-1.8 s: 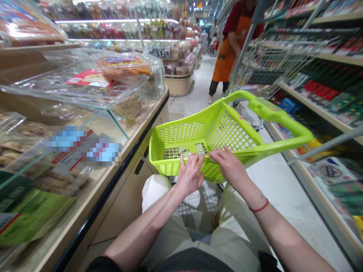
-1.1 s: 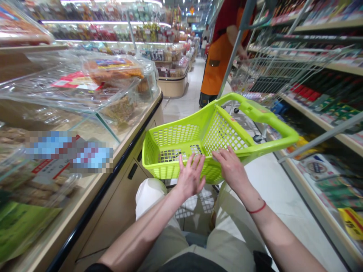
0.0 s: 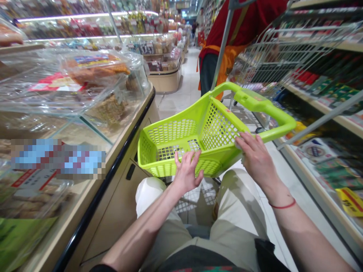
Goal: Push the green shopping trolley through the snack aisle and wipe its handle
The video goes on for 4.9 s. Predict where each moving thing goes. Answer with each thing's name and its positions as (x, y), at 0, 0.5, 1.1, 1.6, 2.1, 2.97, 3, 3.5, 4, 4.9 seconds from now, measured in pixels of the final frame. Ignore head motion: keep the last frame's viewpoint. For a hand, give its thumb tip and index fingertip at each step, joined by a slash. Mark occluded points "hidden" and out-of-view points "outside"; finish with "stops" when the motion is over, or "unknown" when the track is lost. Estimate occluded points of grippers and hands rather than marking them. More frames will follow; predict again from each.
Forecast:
white wet wipe: hidden hidden hidden (171, 163) (182, 160) (175, 161) (173, 161) hidden hidden (194, 155)
left hand: (201, 171)/(200, 152) (193, 172)/(191, 152) (166, 177)/(161, 159) (165, 177)/(161, 160) (165, 177)/(161, 160) (163, 177)/(155, 161) (162, 177)/(154, 161) (159, 176)/(149, 161) stops
right hand: (247, 151)/(234, 138) (207, 159)/(195, 151) (208, 157)/(193, 155) (178, 163)/(167, 161) (194, 160)/(178, 158) (184, 162)/(172, 158) (182, 162)/(170, 159) (155, 167)/(148, 164) (189, 159)/(174, 157) (204, 156)/(191, 153)

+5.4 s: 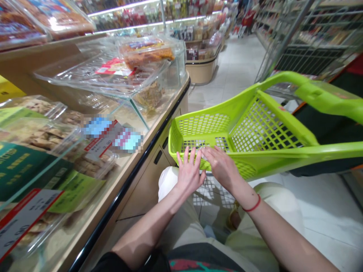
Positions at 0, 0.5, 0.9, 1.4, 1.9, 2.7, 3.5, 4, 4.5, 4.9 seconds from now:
white wet wipe: (237, 155) (249, 155) (217, 157) (257, 160) (262, 163) (274, 169) hidden hidden hidden hidden
left hand: (203, 170)/(202, 151) (202, 170)/(201, 152) (200, 170)/(199, 153) (197, 169)/(198, 154) (218, 175)/(220, 153) stops
right hand: (211, 159)/(200, 151) (259, 161)/(243, 151) (228, 161)/(214, 153) (273, 169)/(253, 156) (232, 161)/(220, 154) (250, 169)/(245, 149) (281, 167)/(272, 147) (293, 171)/(278, 151) (303, 170)/(288, 152) (280, 168)/(261, 155)

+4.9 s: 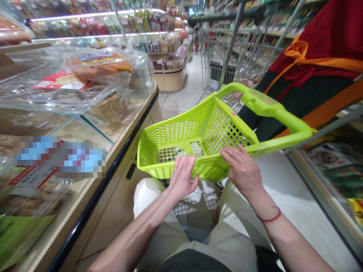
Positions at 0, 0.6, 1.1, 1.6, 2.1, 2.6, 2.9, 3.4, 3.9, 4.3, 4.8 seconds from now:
white wet wipe: hidden hidden hidden (241, 158) (225, 159) (219, 160) (203, 164) (216, 161) (193, 164) (208, 162) (184, 166)
left hand: (197, 175)/(197, 157) (196, 177)/(196, 159) (195, 177)/(196, 160) (195, 178)/(196, 159) (196, 178)/(196, 159) (191, 180)/(192, 159) (184, 180)/(180, 159) (178, 177)/(179, 162) (179, 178)/(176, 160) (176, 177)/(176, 163) (174, 178)/(171, 161)
right hand: (233, 161)/(219, 153) (261, 157)/(250, 141) (253, 159)/(237, 150) (255, 163)/(237, 149) (236, 163)/(220, 152) (226, 163)/(215, 153) (207, 167)/(197, 156) (224, 163)/(212, 154) (198, 166)/(189, 158) (218, 163)/(205, 156) (188, 167)/(181, 160)

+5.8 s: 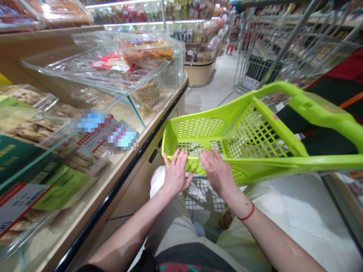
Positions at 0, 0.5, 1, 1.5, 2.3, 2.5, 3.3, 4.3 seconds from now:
white wet wipe: (202, 161) (218, 161) (193, 160) (216, 160) (186, 160) (204, 159) hidden hidden
left hand: (190, 171)/(188, 153) (187, 170)/(186, 153) (187, 171)/(184, 154) (186, 171)/(183, 155) (183, 171)/(180, 154) (184, 171)/(180, 154) (183, 170)/(179, 154) (195, 172)/(195, 154)
right hand: (207, 164)/(199, 154) (227, 166)/(215, 153) (198, 163)/(191, 152) (229, 166)/(216, 154) (192, 166)/(185, 154) (210, 166)/(202, 153) (198, 167)/(191, 152) (244, 170)/(236, 153)

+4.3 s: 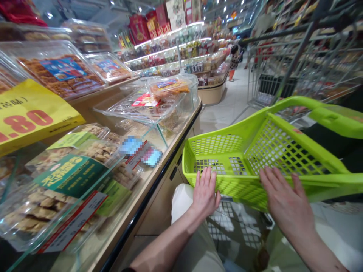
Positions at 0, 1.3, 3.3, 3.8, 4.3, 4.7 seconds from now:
white wet wipe: hidden hidden outside (351, 169) outside (317, 170)
left hand: (217, 191)/(216, 172) (226, 191)/(227, 172) (247, 191)/(249, 171) (258, 198)/(260, 170) stops
right hand: (272, 191)/(260, 172) (288, 192)/(277, 169) outside (338, 176)/(329, 158) outside (326, 185)/(302, 168)

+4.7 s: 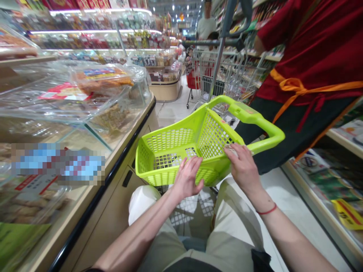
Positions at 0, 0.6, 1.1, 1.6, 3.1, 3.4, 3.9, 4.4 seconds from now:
green shopping trolley: (197, 144) (198, 145) (198, 144) (199, 145) (199, 136) (186, 138) (180, 136) (175, 136)
white wet wipe: (231, 150) (248, 145) (245, 147) (265, 150) (200, 153) (223, 136) (215, 139) (183, 147)
left hand: (201, 180)/(202, 159) (201, 180)/(202, 159) (201, 180)/(202, 159) (197, 179)/(200, 162) (168, 166)/(180, 154) (133, 151)/(153, 148) (162, 157)/(163, 139) (179, 166)/(171, 143)
right hand: (236, 159)/(223, 150) (249, 153)/(239, 143) (252, 155)/(239, 147) (267, 148)/(261, 145) (201, 162)/(191, 156) (226, 141)/(220, 134) (214, 146)/(211, 138) (185, 158)/(176, 149)

